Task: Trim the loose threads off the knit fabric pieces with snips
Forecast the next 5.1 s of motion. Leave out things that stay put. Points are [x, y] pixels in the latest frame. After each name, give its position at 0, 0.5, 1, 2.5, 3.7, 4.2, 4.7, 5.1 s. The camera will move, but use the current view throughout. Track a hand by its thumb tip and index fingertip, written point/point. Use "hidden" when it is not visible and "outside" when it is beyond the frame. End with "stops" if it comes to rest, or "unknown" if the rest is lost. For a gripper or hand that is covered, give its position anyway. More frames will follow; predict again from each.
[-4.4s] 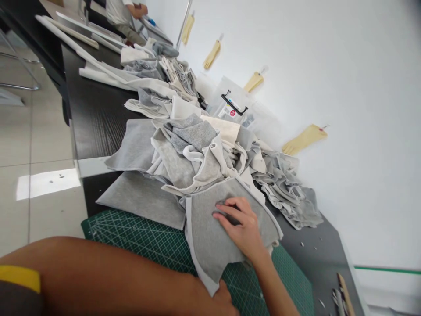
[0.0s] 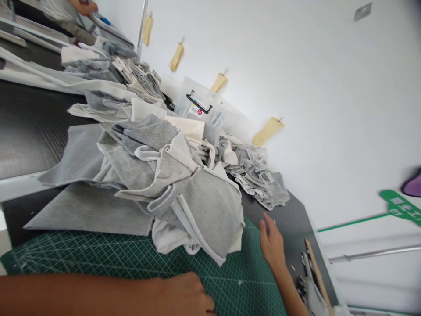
long gray knit fabric piece: hidden hidden [269, 191] [367, 187] hidden hidden [327, 227] [237, 179]
right hand: [262, 224]/[261, 215] [254, 199]/[256, 192] [254, 186]/[261, 179] [414, 148]/[409, 156] unknown

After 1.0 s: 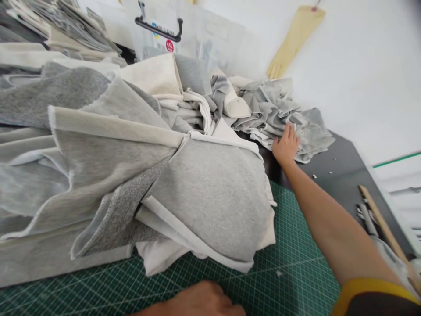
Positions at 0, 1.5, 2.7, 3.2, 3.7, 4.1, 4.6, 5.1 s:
long gray knit fabric piece: [306, 136] hidden hidden hidden hidden hidden [149, 180] [149, 180]

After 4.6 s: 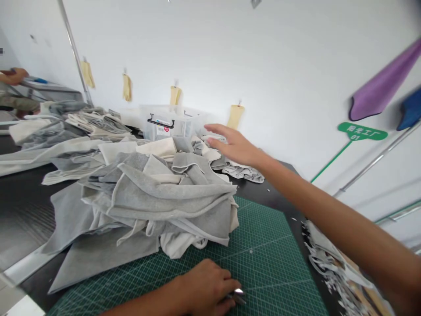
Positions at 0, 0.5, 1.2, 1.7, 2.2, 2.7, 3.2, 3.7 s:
left hand: [233, 310]/[236, 293] [233, 311]/[236, 290] [235, 309]/[236, 291] [234, 309]/[239, 290] [234, 309]/[238, 290] [231, 305]/[239, 293] stops
right hand: [207, 140]/[201, 128] [170, 194]/[172, 183] [175, 217]/[173, 217] [167, 233]/[169, 229] [177, 224]/[177, 227] [300, 248]/[299, 253] [335, 281]/[324, 268] [236, 262]/[230, 238]

